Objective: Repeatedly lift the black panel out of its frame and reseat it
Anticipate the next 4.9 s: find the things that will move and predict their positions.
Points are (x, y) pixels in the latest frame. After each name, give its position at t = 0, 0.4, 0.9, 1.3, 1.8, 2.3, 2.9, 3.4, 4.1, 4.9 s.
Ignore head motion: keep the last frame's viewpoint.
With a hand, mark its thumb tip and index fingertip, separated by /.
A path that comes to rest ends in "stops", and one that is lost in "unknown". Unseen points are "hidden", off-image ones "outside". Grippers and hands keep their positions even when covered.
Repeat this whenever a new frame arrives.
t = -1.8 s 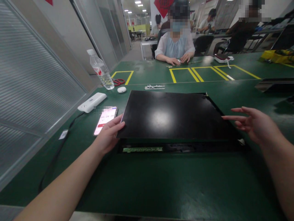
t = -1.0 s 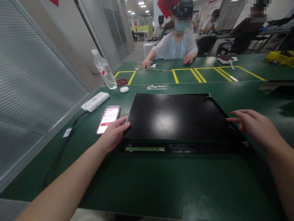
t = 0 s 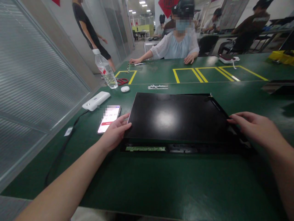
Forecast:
left hand: (134, 125)/(134, 113) (133, 126)/(134, 113) (134, 126)/(136, 113) (134, 127)/(135, 115) (133, 128)/(132, 117) (134, 128)/(131, 117) (132, 125)/(132, 113) (134, 124)/(134, 113) (133, 124)/(134, 113) (134, 129)/(135, 119)

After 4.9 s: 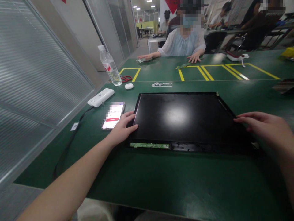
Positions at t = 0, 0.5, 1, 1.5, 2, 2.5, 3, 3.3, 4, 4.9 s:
left hand: (138, 126)/(139, 116) (138, 126)/(139, 117) (137, 126)/(139, 117) (137, 126)/(139, 117) (138, 126)/(139, 117) (137, 127)/(138, 118) (138, 127)/(139, 118) (138, 127)/(139, 118) (139, 130)/(140, 117) (141, 141)/(144, 124)

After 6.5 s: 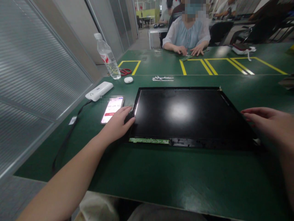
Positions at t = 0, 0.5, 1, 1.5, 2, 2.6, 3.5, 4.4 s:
left hand: (135, 118)/(134, 109) (134, 119)/(136, 115) (131, 113)/(133, 106) (134, 115)/(133, 105) (133, 115)/(132, 105) (132, 116)/(132, 106) (131, 115)/(131, 105) (134, 117)/(131, 106)
right hand: (244, 116)/(244, 115) (240, 117)/(239, 117) (238, 117)/(239, 116) (237, 118)/(238, 117) (232, 118)/(234, 116) (231, 118)/(233, 116) stops

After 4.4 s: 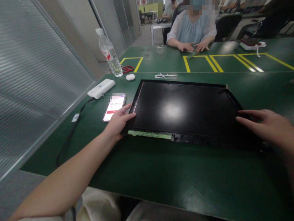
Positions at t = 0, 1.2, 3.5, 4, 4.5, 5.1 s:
flat black display panel: (189, 109) (189, 110) (197, 99) hidden hidden outside
left hand: (136, 115)/(133, 103) (136, 115)/(133, 103) (127, 106)/(131, 89) (129, 103)/(135, 101) (141, 115)/(144, 109) (143, 122)/(144, 111)

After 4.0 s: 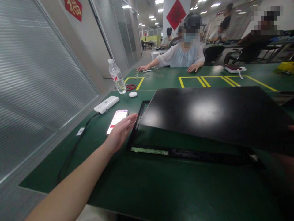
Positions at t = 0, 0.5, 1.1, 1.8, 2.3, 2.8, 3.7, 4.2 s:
flat black display panel: hidden hidden (279, 115) (272, 114) (269, 114) (268, 113) (227, 116) (201, 118)
left hand: (133, 119)/(138, 118) (142, 130)/(144, 124) (143, 136)/(144, 126) (144, 137)/(145, 128) (143, 137)/(145, 129) (143, 137)/(145, 129) (133, 119)/(133, 113) (128, 120)/(134, 113)

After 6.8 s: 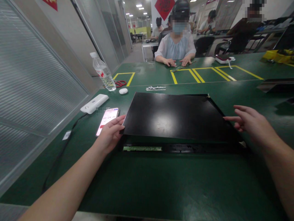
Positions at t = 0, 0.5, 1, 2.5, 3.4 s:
left hand: (126, 127)/(127, 117) (126, 127)/(126, 118) (127, 127)/(127, 117) (132, 130)/(131, 124) (131, 131)/(131, 124)
right hand: (232, 112)/(231, 107) (229, 113)/(228, 109) (227, 114)/(227, 110) (229, 115)/(228, 114) (228, 116)/(228, 114)

